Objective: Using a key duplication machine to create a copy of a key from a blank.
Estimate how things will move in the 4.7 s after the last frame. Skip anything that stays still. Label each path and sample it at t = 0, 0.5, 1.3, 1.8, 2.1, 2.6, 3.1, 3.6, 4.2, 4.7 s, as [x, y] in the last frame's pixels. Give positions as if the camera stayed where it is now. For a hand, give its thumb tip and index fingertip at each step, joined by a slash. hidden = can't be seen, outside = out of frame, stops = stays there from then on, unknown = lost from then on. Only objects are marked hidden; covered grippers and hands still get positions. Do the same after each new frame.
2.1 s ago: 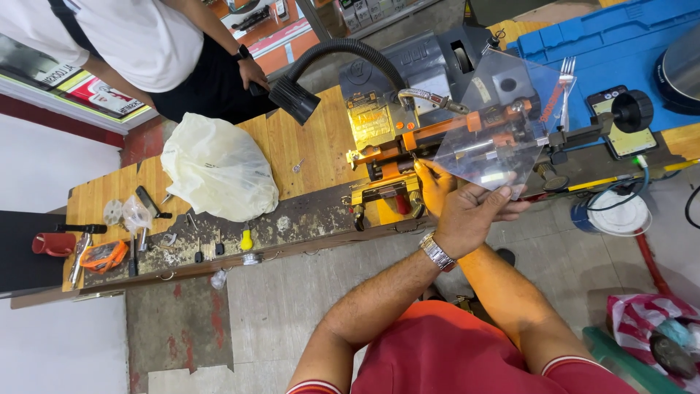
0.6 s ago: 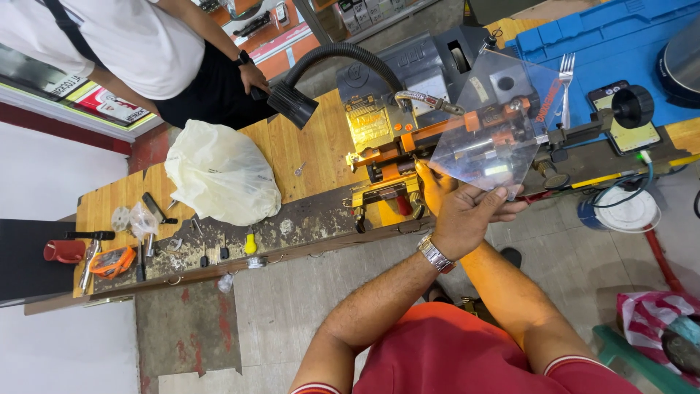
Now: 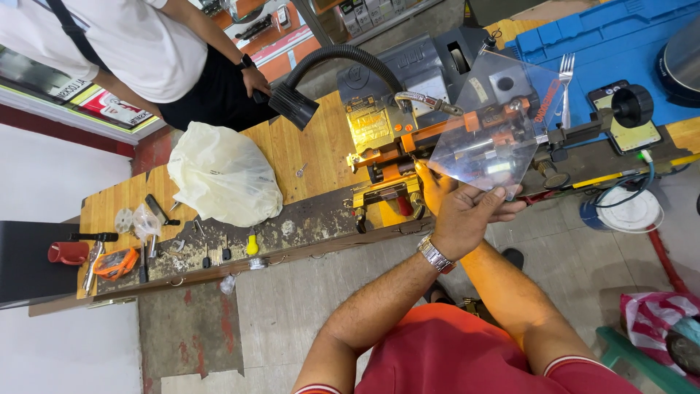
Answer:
clear plastic safety shield: [494, 125] [494, 125] [492, 125] [490, 129] [488, 124] [488, 124] [488, 124] [488, 124] [488, 124] [509, 85]
small metal key copy: [415, 160] [414, 160] [414, 161] [415, 162] [427, 183] [432, 215] [440, 221] [439, 219] [586, 216] [483, 36]
left hand: [502, 189]/[510, 184] [501, 189]/[508, 177] [499, 189]/[506, 175] [487, 208]/[491, 195] [420, 212]/[417, 197] [425, 216]/[427, 208] [431, 216]/[433, 210] [432, 215]/[434, 209] [414, 189]/[404, 165] [456, 138]/[463, 131]
right hand: [418, 157]/[423, 154] [418, 157]/[425, 154] [422, 160]/[427, 154] [423, 162]/[426, 152] [432, 185]/[432, 182] [436, 220]/[434, 213] [444, 227]/[439, 224] [446, 224]/[436, 222] [598, 197]/[593, 194] [492, 36]/[492, 34]

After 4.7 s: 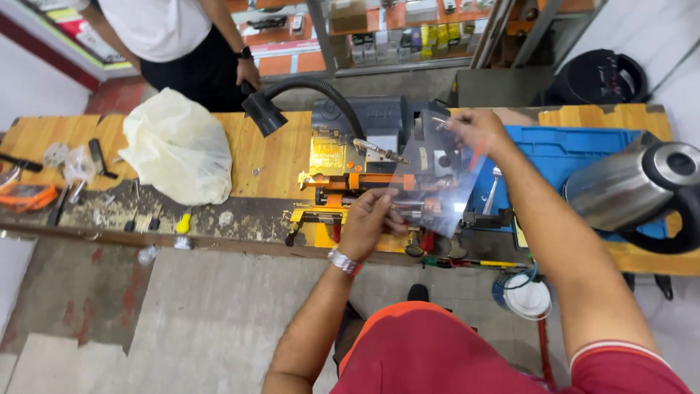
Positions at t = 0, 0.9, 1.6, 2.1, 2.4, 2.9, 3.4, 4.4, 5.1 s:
clear plastic safety shield: [440, 170] [454, 152] stops
small metal key copy: [441, 121] [424, 124] stops
left hand: [387, 197]/[397, 193] [356, 313]/[356, 313] [341, 359]/[343, 362] [343, 373]/[345, 377] [344, 373]/[346, 372] [342, 373]/[345, 366] [343, 375]/[348, 370] [350, 368]/[348, 370] [348, 370]/[347, 371]
right hand: [447, 124]/[448, 123] [427, 122]/[433, 131] [429, 119]/[432, 127] [422, 118]/[424, 127] [424, 122]/[427, 129] [422, 121]/[426, 128] [426, 121]/[428, 127] stops

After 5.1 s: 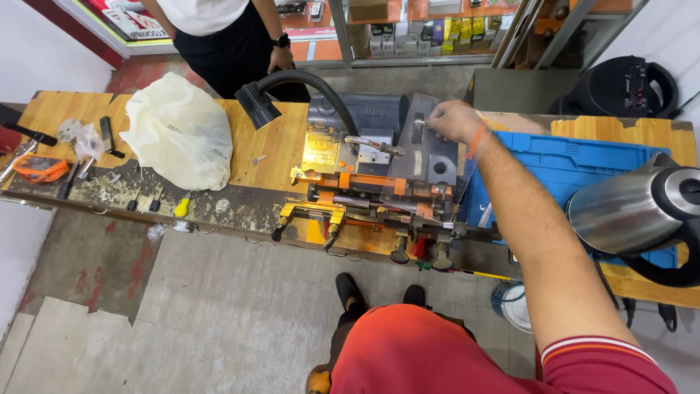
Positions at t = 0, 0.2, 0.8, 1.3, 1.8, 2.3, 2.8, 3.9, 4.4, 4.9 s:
small metal key copy: [421, 121] [422, 123] [422, 123] [422, 123] [421, 123] [422, 122] [422, 121] [425, 123] [426, 124] [436, 108]
right hand: [426, 122]/[429, 127] [428, 121]/[431, 127] [427, 121]/[431, 125] [424, 123]/[428, 130] [424, 123]/[427, 130] [426, 122]/[428, 129] [428, 123]/[431, 128] [432, 122]/[435, 127] [431, 120]/[435, 127] [441, 106]/[436, 104]

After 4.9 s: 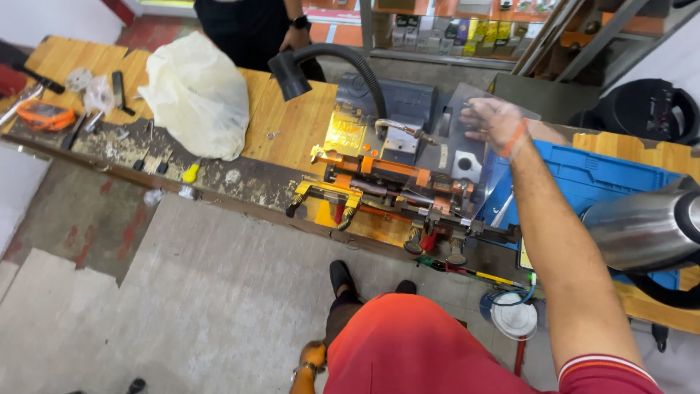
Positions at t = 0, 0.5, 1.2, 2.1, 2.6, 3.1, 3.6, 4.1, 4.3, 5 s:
small metal key copy: [467, 106] [452, 120] [449, 121] [449, 124] [450, 121] stops
left hand: [322, 346]/[326, 345] [325, 341]/[328, 339] [332, 337]/[327, 338] [336, 341]/[326, 341] [337, 342]/[325, 341] [338, 341]/[320, 343] [336, 343]/[320, 346] [344, 351]/[326, 352] [342, 343]/[322, 347] [334, 338]/[316, 337]
right hand: [473, 104]/[467, 103] [453, 117]/[455, 120] [457, 123]/[451, 123] [457, 121]/[452, 120] [457, 116]/[455, 118] [467, 116]/[462, 114] [460, 119]/[460, 121] [461, 118]/[458, 120] [459, 114]/[458, 122] [457, 113]/[456, 120]

